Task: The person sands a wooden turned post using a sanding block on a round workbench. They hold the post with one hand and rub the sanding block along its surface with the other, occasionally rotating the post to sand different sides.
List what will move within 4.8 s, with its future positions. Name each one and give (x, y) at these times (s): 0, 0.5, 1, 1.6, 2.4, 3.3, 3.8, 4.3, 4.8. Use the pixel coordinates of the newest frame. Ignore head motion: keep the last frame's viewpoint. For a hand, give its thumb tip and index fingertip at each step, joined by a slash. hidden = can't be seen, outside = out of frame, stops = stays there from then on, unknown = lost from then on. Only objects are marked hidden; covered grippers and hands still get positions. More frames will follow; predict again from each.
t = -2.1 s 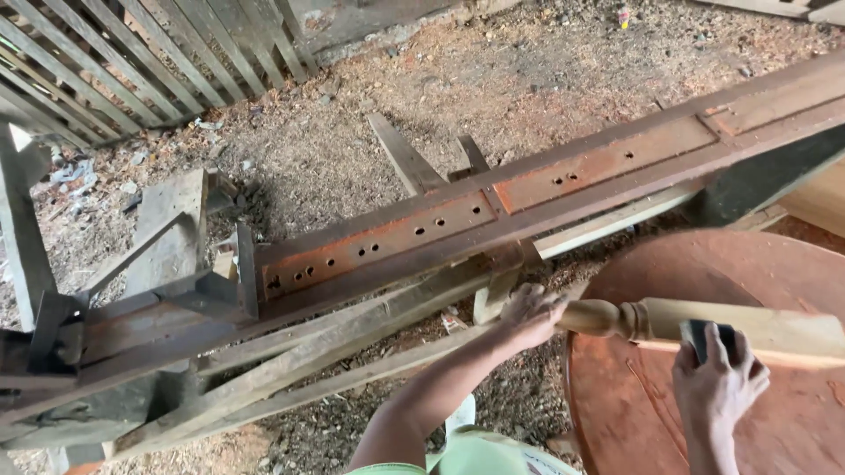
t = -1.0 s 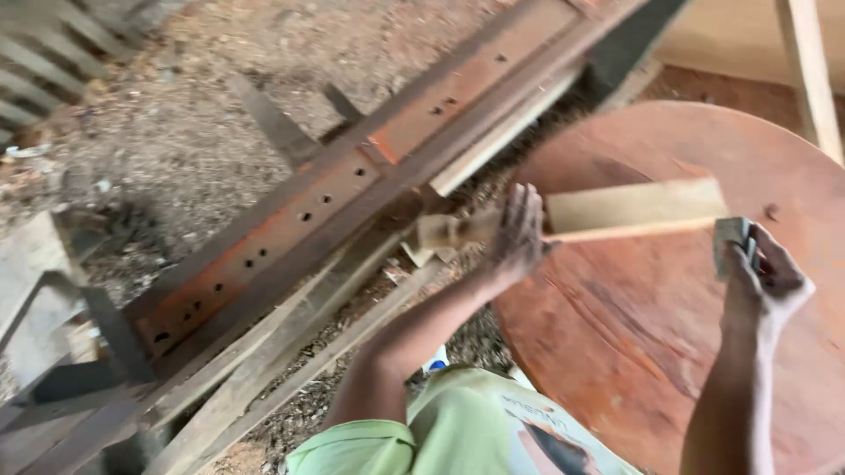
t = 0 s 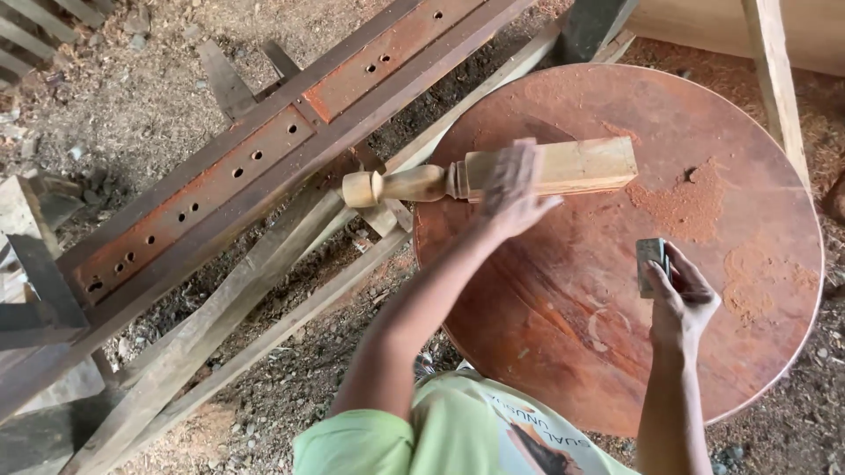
turned wooden post: (490, 174) (487, 167) (484, 163) (494, 193) (489, 181) (471, 195) (479, 191) (479, 187) (479, 184)
dark sanding block: (652, 267) (665, 267) (674, 263) (628, 229) (505, 172) (503, 177) (503, 176) (511, 154) (503, 155)
left hand: (560, 192)/(534, 143) (643, 199)/(617, 149) (512, 182)/(486, 158) (500, 192)/(487, 168) (424, 267)/(414, 230) (406, 252)/(405, 219) (416, 255)/(413, 221) stops
right hand: (654, 269)/(674, 245) (666, 268)/(686, 244) (678, 268)/(699, 244) (628, 228)/(639, 197) (498, 181)/(504, 156) (497, 191)/(494, 162) (488, 190)/(490, 167) (499, 165)/(501, 142) (489, 169)/(491, 146)

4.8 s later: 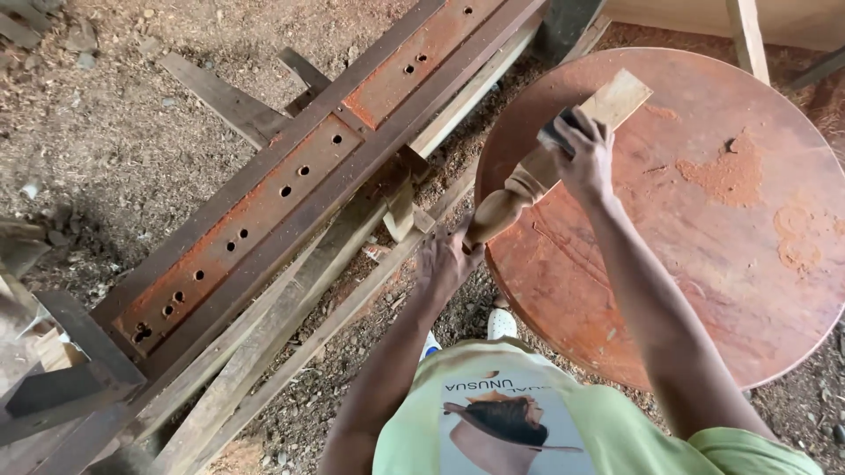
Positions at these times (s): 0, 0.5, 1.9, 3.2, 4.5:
turned wooden post: (547, 164) (544, 164) (537, 163) (535, 180) (534, 178)
dark sanding block: (561, 132) (543, 143) (546, 164) (596, 135) (584, 153)
left hand: (482, 247)/(469, 216) (485, 244)/(470, 218) (478, 246)/(463, 217) (475, 258)/(460, 231) (476, 256)/(463, 233)
right hand: (545, 148)/(549, 124) (539, 153)/(537, 130) (539, 173)/(539, 151) (583, 151)/(587, 125) (568, 169)/(569, 149)

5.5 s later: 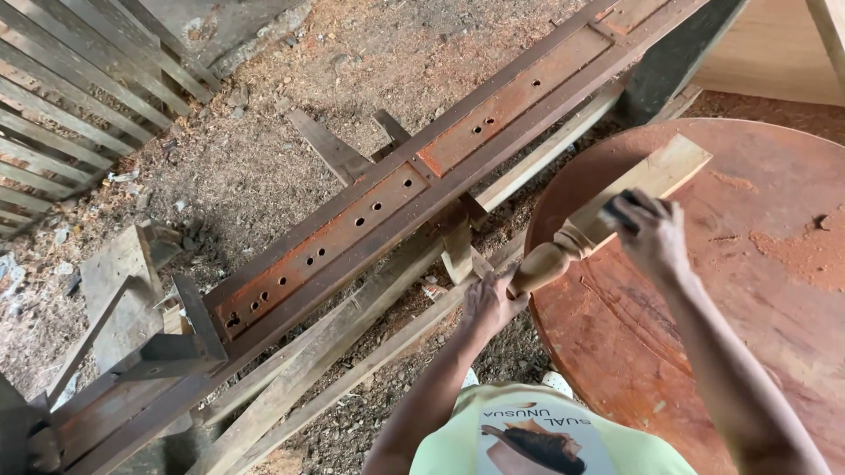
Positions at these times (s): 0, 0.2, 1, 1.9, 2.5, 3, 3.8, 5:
dark sanding block: (621, 212) (609, 223) (613, 214) (620, 222) (640, 222) (655, 209) (623, 232) (620, 230)
right hand: (616, 218)/(613, 198) (607, 231)/(602, 209) (606, 225)/(602, 200) (612, 226)/(608, 205) (627, 232)/(628, 210) (641, 221)/(642, 197) (616, 240)/(613, 220) (607, 235)/(607, 216)

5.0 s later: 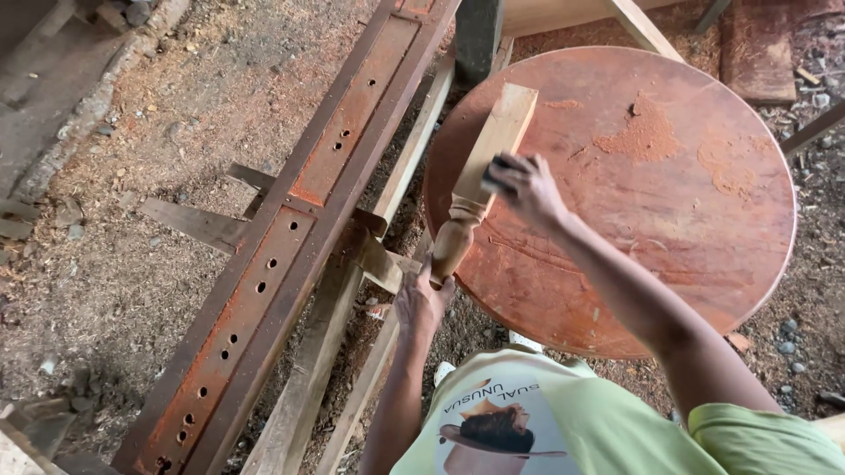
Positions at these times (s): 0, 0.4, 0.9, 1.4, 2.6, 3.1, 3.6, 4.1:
turned wooden post: (475, 186) (472, 187) (485, 191) (480, 191) (480, 191) (478, 186) (482, 187) (544, 220)
dark sanding block: (502, 175) (541, 166) (511, 203) (468, 232) (392, 238) (409, 281) (425, 320) (483, 311)
left hand: (449, 277)/(429, 256) (468, 283)/(437, 257) (475, 245)/(459, 232) (448, 239)/(455, 226) (377, 227)/(395, 226) (387, 287)/(402, 275) (410, 328)/(430, 312) (477, 303)/(490, 304)
right hand: (494, 185)/(485, 169) (565, 156)/(556, 156) (540, 188)/(521, 192) (490, 219)/(472, 226) (429, 217)/(434, 224) (445, 178)/(484, 137) (465, 173)/(479, 121) (512, 228)/(518, 178)

